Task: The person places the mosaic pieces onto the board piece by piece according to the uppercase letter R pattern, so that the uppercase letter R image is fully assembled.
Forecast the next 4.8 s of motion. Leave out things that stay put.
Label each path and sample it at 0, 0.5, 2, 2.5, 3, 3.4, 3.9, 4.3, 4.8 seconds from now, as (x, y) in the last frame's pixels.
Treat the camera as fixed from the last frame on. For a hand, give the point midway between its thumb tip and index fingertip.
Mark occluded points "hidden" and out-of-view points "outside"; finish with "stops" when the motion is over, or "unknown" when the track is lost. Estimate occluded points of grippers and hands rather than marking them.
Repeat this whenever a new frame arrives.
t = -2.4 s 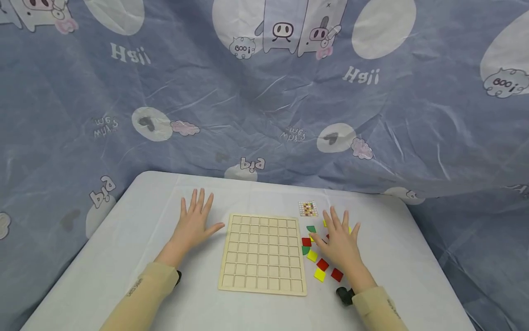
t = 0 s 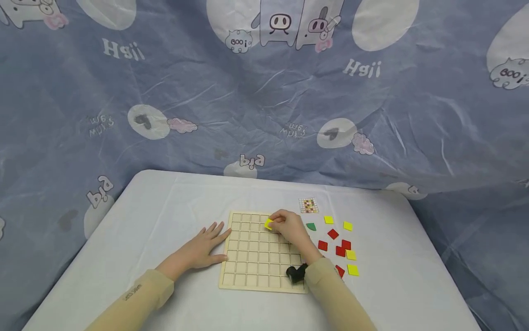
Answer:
yellow square tile: (269, 223) (256, 227) stops
red square tile: (306, 239) (306, 239) (305, 239) (310, 240) (293, 223) (268, 222) (264, 228) stops
right hand: (275, 223) (260, 225) (311, 241) (315, 243) (299, 224) (275, 221) (269, 226) (270, 227) (303, 216)

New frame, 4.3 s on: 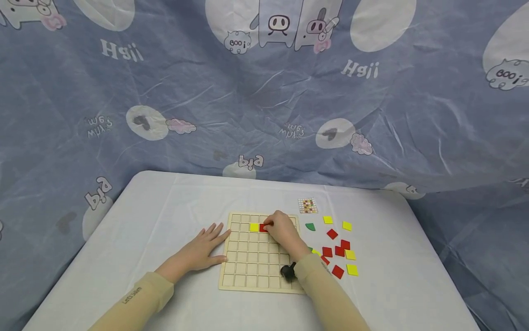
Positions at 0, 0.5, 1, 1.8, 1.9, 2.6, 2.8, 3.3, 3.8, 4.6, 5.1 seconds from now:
yellow square tile: (328, 220) (328, 220) (327, 221) (323, 219) (317, 214) (275, 226) stops
right hand: (270, 227) (302, 216) (337, 217) (332, 219) (326, 217) (282, 224) (279, 226) (279, 227) (306, 219) (314, 227) (310, 225)

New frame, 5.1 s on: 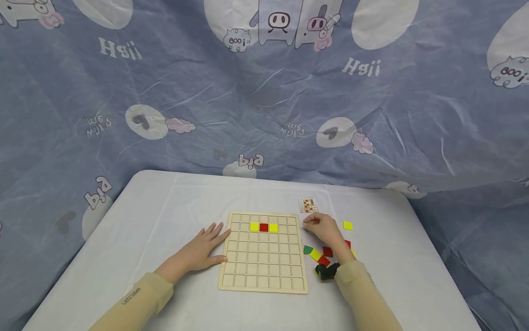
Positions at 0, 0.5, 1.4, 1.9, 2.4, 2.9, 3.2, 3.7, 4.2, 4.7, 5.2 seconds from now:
green quarter-circle tile: (308, 224) (287, 227) (283, 228) stops
red square tile: (323, 261) (323, 261) (323, 261) (323, 261) (323, 261) (323, 261) (323, 261) (323, 261) (325, 261) (303, 241) (284, 237)
right hand: (310, 225) (296, 226) (290, 228) (288, 228) (301, 226) (320, 252) (320, 257) (325, 262) (328, 263) (307, 242) (289, 236)

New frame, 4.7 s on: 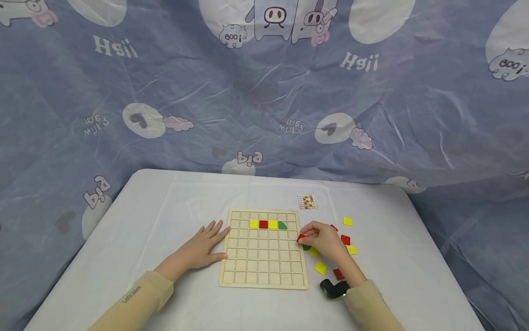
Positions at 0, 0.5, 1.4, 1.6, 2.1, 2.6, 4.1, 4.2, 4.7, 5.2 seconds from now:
red square tile: (302, 237) (284, 234) stops
green quarter-circle tile: (307, 247) (307, 247) (307, 247) (307, 247) (306, 246) (308, 248) (282, 245) stops
right hand: (306, 239) (288, 233) (300, 229) (308, 233) (310, 248) (314, 250) (290, 243) (290, 243) (297, 236) (319, 244)

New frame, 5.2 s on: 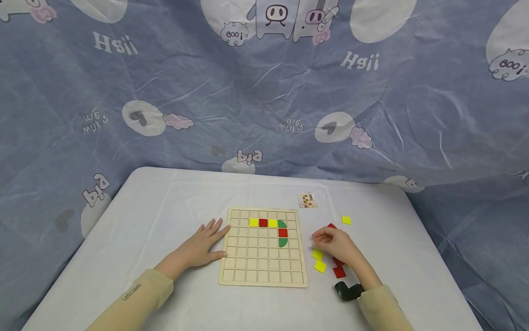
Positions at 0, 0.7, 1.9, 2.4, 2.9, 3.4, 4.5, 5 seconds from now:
yellow square tile: (317, 255) (318, 255) (275, 239) stops
red square tile: (345, 238) (345, 238) (345, 238) (345, 238) (345, 238) hidden (345, 235) (299, 233)
right hand: (319, 242) (322, 258) (282, 237) (279, 241) (289, 233) (335, 230) (348, 236) (305, 231)

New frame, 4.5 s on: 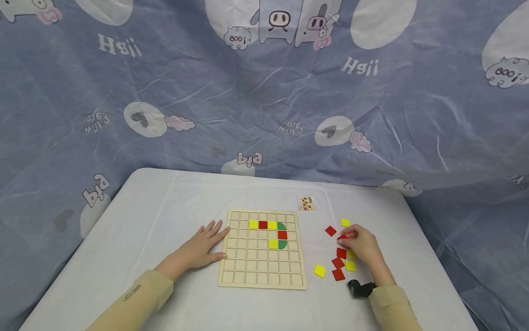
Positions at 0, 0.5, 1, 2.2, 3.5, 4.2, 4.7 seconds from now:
red square tile: (344, 237) (299, 235) (265, 240) stops
yellow square tile: (350, 254) (350, 254) (350, 254) (350, 254) (352, 253) (320, 239) (272, 240)
right hand: (347, 239) (304, 233) (272, 238) (293, 230) (356, 254) (323, 241) (278, 239)

